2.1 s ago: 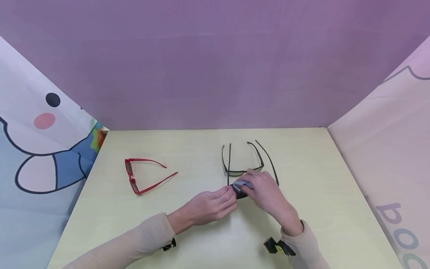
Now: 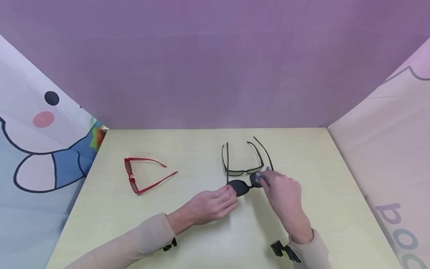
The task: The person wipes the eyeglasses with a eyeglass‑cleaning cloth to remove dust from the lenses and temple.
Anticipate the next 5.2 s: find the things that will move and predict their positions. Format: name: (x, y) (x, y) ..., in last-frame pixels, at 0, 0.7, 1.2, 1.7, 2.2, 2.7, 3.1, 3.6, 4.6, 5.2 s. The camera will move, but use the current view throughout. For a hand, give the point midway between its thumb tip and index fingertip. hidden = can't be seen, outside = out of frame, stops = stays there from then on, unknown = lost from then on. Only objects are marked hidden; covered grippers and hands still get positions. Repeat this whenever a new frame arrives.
black sunglasses with dark lenses: (250, 184) (250, 185) (250, 186) (250, 188) (250, 188) (251, 183) (251, 175) (239, 153) (221, 144) (223, 145)
light blue cleaning cloth: (262, 178) (257, 179) (258, 180) (258, 181) (258, 182) (267, 171) (279, 180) (263, 181) (246, 177) (246, 179)
left hand: (230, 198) (231, 200) (232, 200) (232, 200) (231, 200) (229, 191) (230, 185) (224, 175) (216, 172) (219, 172)
right hand: (259, 178) (255, 181) (257, 183) (257, 185) (257, 186) (263, 169) (281, 176) (267, 178) (241, 176) (240, 178)

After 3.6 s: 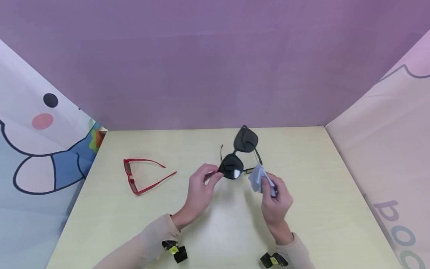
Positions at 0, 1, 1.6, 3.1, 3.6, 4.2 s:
black sunglasses with dark lenses: (237, 152) (218, 144) (220, 144) stops
light blue cleaning cloth: (261, 180) (244, 176) (244, 177) (235, 181) stops
right hand: (264, 176) (239, 175) (238, 176) (234, 179) stops

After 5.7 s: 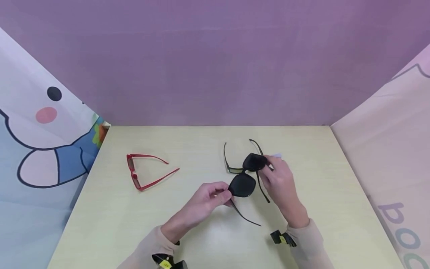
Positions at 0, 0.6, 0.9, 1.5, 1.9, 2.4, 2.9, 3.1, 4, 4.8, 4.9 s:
black sunglasses with dark lenses: (247, 173) (248, 178) (244, 175) (244, 178) (250, 180) (251, 181) (245, 176) (247, 176) (250, 178) (254, 182) (255, 183)
light blue cleaning cloth: (275, 159) (269, 169) hidden hidden hidden hidden hidden (264, 179) (256, 178) (248, 168) (248, 166)
left hand: (232, 196) (232, 202) (230, 202) (231, 205) (234, 210) (236, 213) (230, 206) (230, 207) (233, 209) (236, 211) (236, 212)
right hand: (257, 166) (255, 172) (249, 185) (247, 182) (253, 175) (255, 176) (251, 183) (260, 175) (250, 175) (255, 168) (256, 167)

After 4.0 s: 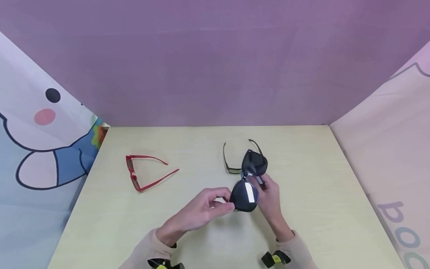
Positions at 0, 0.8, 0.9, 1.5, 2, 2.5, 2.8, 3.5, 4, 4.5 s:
black sunglasses with dark lenses: (249, 178) (253, 182) (254, 183) (254, 183) (245, 177) (226, 160) (221, 160) (206, 162) stops
light blue cleaning cloth: (255, 178) (247, 168) (247, 166) (247, 166) (252, 179) (256, 188) stops
left hand: (233, 209) (235, 212) (236, 212) (236, 212) (228, 206) (214, 190) (207, 186) (192, 178) (189, 176) (188, 175)
right hand: (250, 175) (254, 168) (255, 167) (255, 167) (249, 178) (255, 183) (256, 185) stops

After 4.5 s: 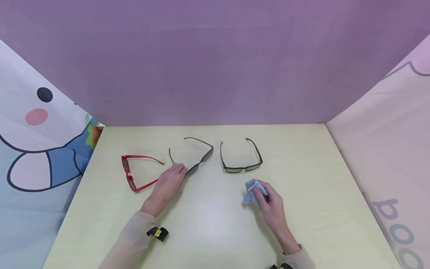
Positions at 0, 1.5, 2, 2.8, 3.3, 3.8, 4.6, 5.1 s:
black glasses with yellow lenses: (243, 168) (243, 168) (243, 168) (246, 168) (253, 166) (255, 169) (249, 165) (251, 169)
light blue cleaning cloth: (253, 191) (254, 192) (254, 193) (253, 194) (256, 190) (261, 187) (254, 179) (254, 180)
left hand: (185, 175) (222, 171) (226, 168) (225, 167) (233, 171) (235, 179) (234, 185) (234, 186)
right hand: (253, 187) (253, 188) (252, 190) (252, 190) (255, 187) (256, 181) (248, 177) (246, 178)

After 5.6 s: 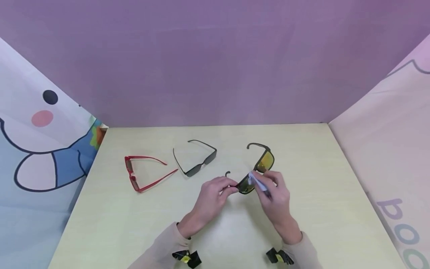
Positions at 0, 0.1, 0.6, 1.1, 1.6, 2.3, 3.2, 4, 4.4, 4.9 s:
light blue cleaning cloth: (257, 182) (255, 184) (256, 181) (257, 180) (256, 182) (257, 184) (253, 188) (259, 184) (246, 200) (274, 179)
right hand: (250, 180) (249, 181) (249, 180) (249, 179) (248, 179) (250, 181) (250, 185) (253, 182) (242, 197) (271, 175)

